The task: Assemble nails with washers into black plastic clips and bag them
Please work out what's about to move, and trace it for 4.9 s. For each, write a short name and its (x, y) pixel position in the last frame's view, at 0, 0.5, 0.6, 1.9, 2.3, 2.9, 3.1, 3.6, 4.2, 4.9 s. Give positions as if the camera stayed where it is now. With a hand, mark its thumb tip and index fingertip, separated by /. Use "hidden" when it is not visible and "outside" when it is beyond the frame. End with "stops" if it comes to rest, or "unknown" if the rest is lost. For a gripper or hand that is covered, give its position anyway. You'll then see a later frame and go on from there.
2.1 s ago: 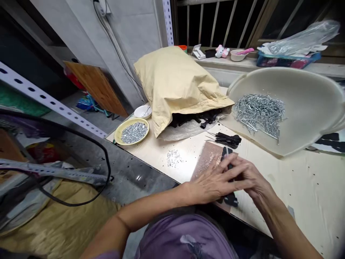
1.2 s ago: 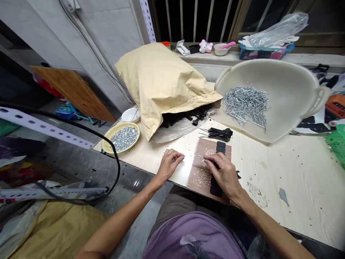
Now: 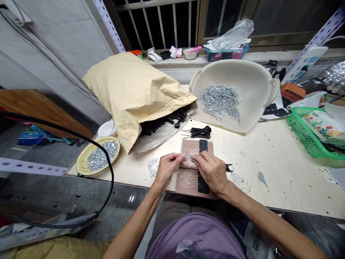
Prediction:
black plastic clip with nail: (218, 165) (218, 164) (220, 163) (220, 168) (223, 165) (230, 143) (225, 157) (229, 142) (226, 154) (244, 160)
left hand: (184, 157)/(185, 156) (188, 155)/(188, 158) (188, 155)/(188, 158) (191, 157)/(191, 160) (190, 153)/(193, 153) (193, 156)/(194, 149) (191, 155)/(192, 148) (189, 153)/(189, 147) stops
right hand: (195, 160)/(194, 160) (197, 159)/(195, 160) (198, 159)/(195, 159) (198, 161)/(198, 160) (203, 157)/(201, 157) (210, 143)/(210, 144) (209, 157)/(208, 158) (212, 150)/(210, 152) (209, 155)/(208, 158) (223, 155)/(221, 155)

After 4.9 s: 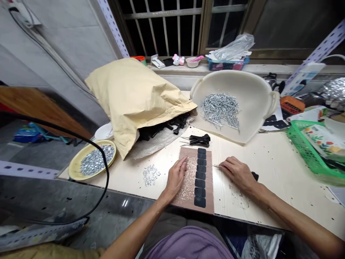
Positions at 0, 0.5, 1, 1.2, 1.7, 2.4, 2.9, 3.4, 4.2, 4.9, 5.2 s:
black plastic clip with nail: hidden hidden (194, 145) (198, 150) (189, 169) (200, 170) (207, 171) (214, 171) (215, 172) (218, 176) (216, 177)
left hand: (186, 163)/(188, 155) (149, 165)/(153, 157) (140, 176)/(143, 171) (141, 173)/(146, 168) (146, 167)/(148, 167) (172, 159)/(172, 158) (180, 161)/(179, 158) (185, 162)/(184, 161) (188, 163)/(187, 163) (192, 164)/(191, 165) (194, 164)/(192, 165)
right hand: (222, 166)/(220, 166) (188, 137)/(189, 138) (192, 140)/(193, 137) (190, 151)/(187, 147) (180, 169)/(177, 164) (184, 167)/(179, 162) (190, 166)/(187, 163) (194, 166)/(193, 166) (196, 167)/(195, 166) (198, 168)/(196, 167) (198, 167)/(197, 169)

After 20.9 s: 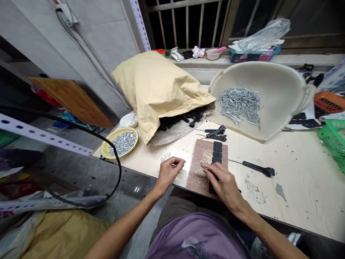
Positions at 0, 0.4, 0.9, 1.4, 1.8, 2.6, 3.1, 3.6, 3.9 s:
black plastic clip with nail: (218, 178) (225, 177) (232, 179) (239, 180) (236, 180) (236, 184) (251, 163) (248, 151) (242, 167)
left hand: (183, 161)/(184, 164) (198, 157)/(198, 161) (203, 160)/(201, 159) (208, 160)/(208, 159) (212, 160)/(211, 159) (215, 161)/(214, 161) (211, 156)/(208, 148) (213, 157)/(212, 151) (210, 156)/(208, 149)
right hand: (208, 172)/(201, 166) (208, 167)/(201, 159) (213, 167)/(206, 162) (218, 166)/(214, 166) (218, 165)/(215, 169) (218, 165)/(216, 171) (233, 154)/(230, 155) (227, 146)/(226, 147) (226, 164)/(222, 167)

